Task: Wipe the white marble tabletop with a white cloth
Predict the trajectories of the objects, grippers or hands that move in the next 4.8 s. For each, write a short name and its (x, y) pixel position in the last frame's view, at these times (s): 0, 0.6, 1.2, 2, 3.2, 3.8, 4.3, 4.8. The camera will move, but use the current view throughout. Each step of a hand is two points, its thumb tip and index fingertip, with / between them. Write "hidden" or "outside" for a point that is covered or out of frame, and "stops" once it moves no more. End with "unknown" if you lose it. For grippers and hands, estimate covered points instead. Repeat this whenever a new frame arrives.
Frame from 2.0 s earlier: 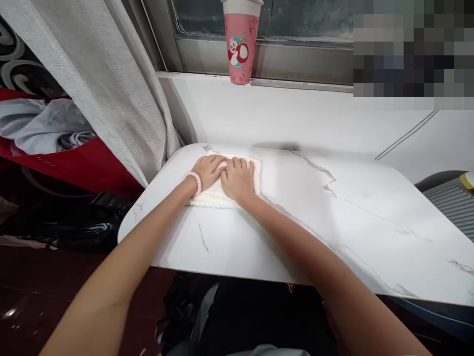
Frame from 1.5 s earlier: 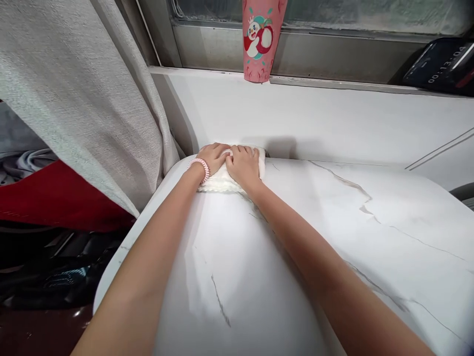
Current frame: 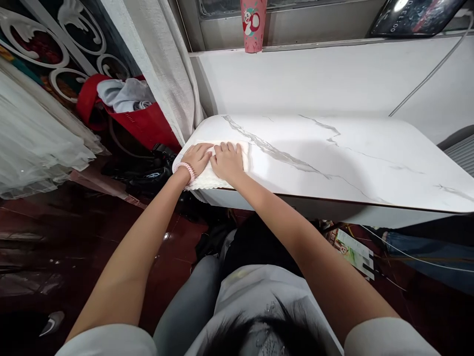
white cleaning cloth: (214, 166) (234, 144) (251, 126) (258, 150) (296, 138) (296, 126) (304, 134) (325, 172)
left hand: (209, 152)/(214, 147) (229, 131)/(231, 127) (246, 113)/(249, 112) (253, 137)/(256, 132) (303, 123)/(299, 122) (310, 120)/(300, 109) (318, 139)/(306, 120) (363, 190)/(334, 153)
right hand: (213, 154)/(215, 150) (234, 130)/(232, 129) (254, 113)/(249, 112) (261, 138)/(258, 134) (302, 124)/(299, 121) (300, 114)/(299, 110) (310, 125)/(305, 120) (335, 163)/(328, 150)

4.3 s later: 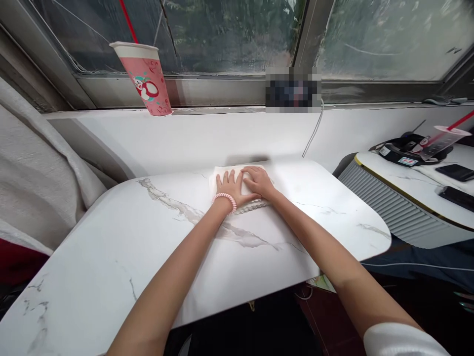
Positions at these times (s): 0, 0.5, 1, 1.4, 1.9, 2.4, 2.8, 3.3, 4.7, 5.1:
white cleaning cloth: (243, 189) (273, 240) (271, 204) (264, 178) (270, 179) (311, 227) (333, 227) (310, 184) (336, 227) (330, 235)
left hand: (257, 195)/(241, 173) (313, 260)/(275, 213) (298, 203)/(276, 182) (283, 174)/(266, 162) unknown
right hand: (245, 180)/(240, 173) (279, 227)/(269, 210) (275, 191)/(269, 180) (266, 167)/(262, 161) (274, 171)/(270, 163) (320, 221)/(305, 203) (338, 209)/(322, 198) (307, 171)/(301, 166) (335, 213)/(323, 198) (324, 222)/(314, 206)

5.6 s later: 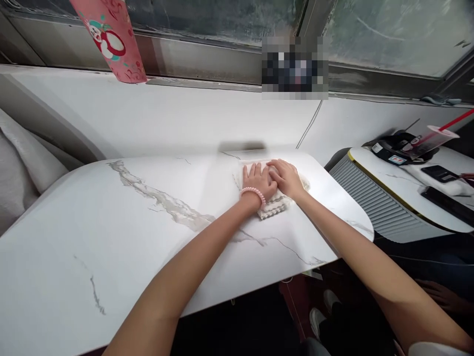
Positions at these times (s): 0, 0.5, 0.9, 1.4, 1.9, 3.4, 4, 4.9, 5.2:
white cleaning cloth: (270, 189) (254, 165) (254, 168) (263, 218) (260, 247) (214, 168) (209, 201) (171, 231) (158, 203)
left hand: (273, 180)/(267, 167) (255, 154)/(254, 148) (254, 160)/(252, 151) (263, 211)/(259, 191) (257, 235)/(256, 212) (206, 154)/(212, 149) (198, 190)/(206, 181) (157, 214)/(172, 200) (145, 186)/(158, 177)
right hand: (271, 172)/(265, 167) (258, 150)/(252, 147) (258, 155)/(252, 151) (264, 202)/(260, 188) (259, 227)/(254, 209) (214, 153)/(212, 150) (209, 191)/(209, 181) (163, 221)/(172, 207) (155, 189)/(160, 182)

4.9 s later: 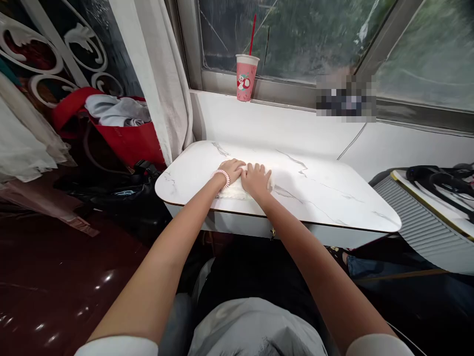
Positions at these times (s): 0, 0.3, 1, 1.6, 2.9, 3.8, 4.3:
white cleaning cloth: (243, 182) (235, 167) (232, 152) (222, 157) (191, 181) (208, 151) (209, 151)
left hand: (240, 169)/(245, 166) (232, 156)/(237, 154) (228, 141)/(232, 141) (217, 146)/(223, 146) (187, 168)/(194, 164) (206, 140)/(210, 140) (206, 142)/(210, 140)
right hand: (245, 171)/(247, 168) (239, 157)/(239, 156) (234, 141)/(235, 141) (223, 147)/(226, 145) (190, 170)/(198, 165) (209, 141)/(213, 140) (210, 142)/(213, 140)

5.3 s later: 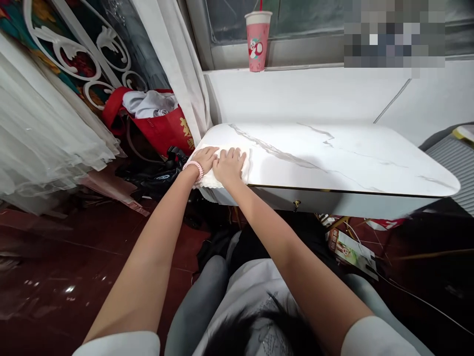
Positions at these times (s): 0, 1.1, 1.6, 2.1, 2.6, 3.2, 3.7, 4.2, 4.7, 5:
white cleaning cloth: (218, 168) (236, 134) (239, 130) (243, 137) (250, 160) (268, 158) (270, 140) (272, 131) (275, 132) (281, 139)
left hand: (214, 155)/(219, 149) (234, 124)/(237, 122) (235, 120)/(237, 119) (238, 127)/(241, 125) (245, 146)/(248, 142) (265, 146)/(266, 141) (268, 128)/(270, 126) (270, 118)/(271, 117) (273, 121)/(274, 119) (278, 129)/(279, 126)
right hand: (218, 157)/(224, 151) (239, 122)/(241, 121) (240, 118)/(242, 118) (244, 127)/(246, 126) (252, 149)/(255, 146) (272, 149)/(272, 145) (275, 128)/(274, 127) (275, 117)/(275, 117) (280, 122)/(278, 119) (286, 130)/(283, 126)

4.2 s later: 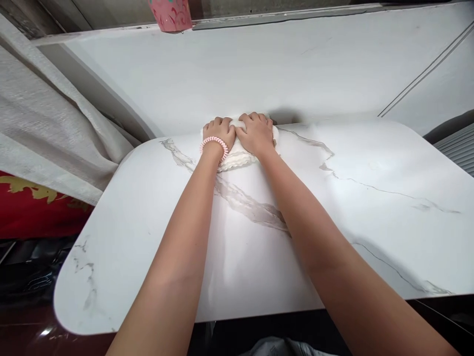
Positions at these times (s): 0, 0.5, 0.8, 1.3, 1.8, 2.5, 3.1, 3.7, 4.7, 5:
white cleaning cloth: (238, 145) (242, 149) (253, 166) (278, 213) (289, 203) (280, 149) (340, 223) (354, 168) (421, 226) (472, 244)
left hand: (230, 126)/(232, 121) (235, 134)/(238, 127) (244, 152)/(246, 142) (270, 197)/(265, 180) (279, 186)/(271, 177) (273, 132)/(268, 126) (342, 219)/(329, 188) (362, 164)/(353, 145) (438, 225)/(409, 190) outside/(457, 206)
right hand: (238, 124)/(239, 122) (247, 136)/(244, 128) (258, 155)/(253, 144) (288, 203)/(277, 185) (294, 191)/(282, 174) (284, 133)/(277, 126) (344, 205)/(327, 180) (358, 152)/(342, 141) (422, 206)/(397, 178) (469, 224)/(439, 193)

